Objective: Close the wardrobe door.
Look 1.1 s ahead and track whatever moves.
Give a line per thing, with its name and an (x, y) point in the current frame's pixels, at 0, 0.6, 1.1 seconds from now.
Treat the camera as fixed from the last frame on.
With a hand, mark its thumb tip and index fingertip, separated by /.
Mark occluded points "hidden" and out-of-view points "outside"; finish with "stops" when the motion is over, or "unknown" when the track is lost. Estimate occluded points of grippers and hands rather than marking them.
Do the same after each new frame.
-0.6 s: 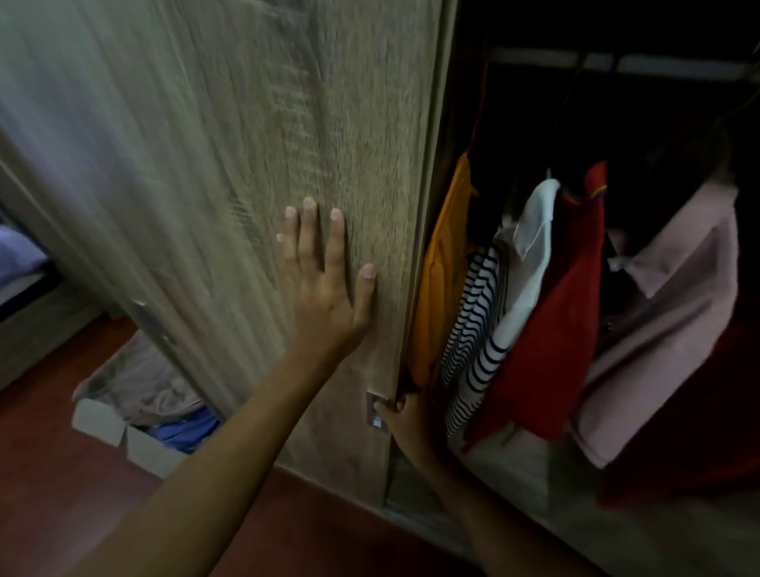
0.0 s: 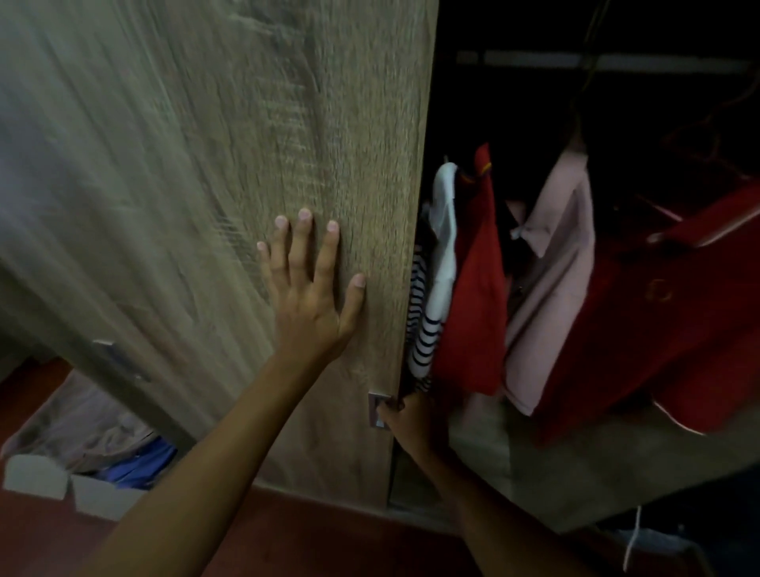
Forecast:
wooden sliding wardrobe door: (232, 214) (477, 231) (584, 238)
left hand: (357, 267)/(326, 221) (630, 322)/(640, 262) (756, 343)/outside
right hand: (378, 402)/(392, 413) (580, 439)/(589, 469) (666, 455)/(667, 480)

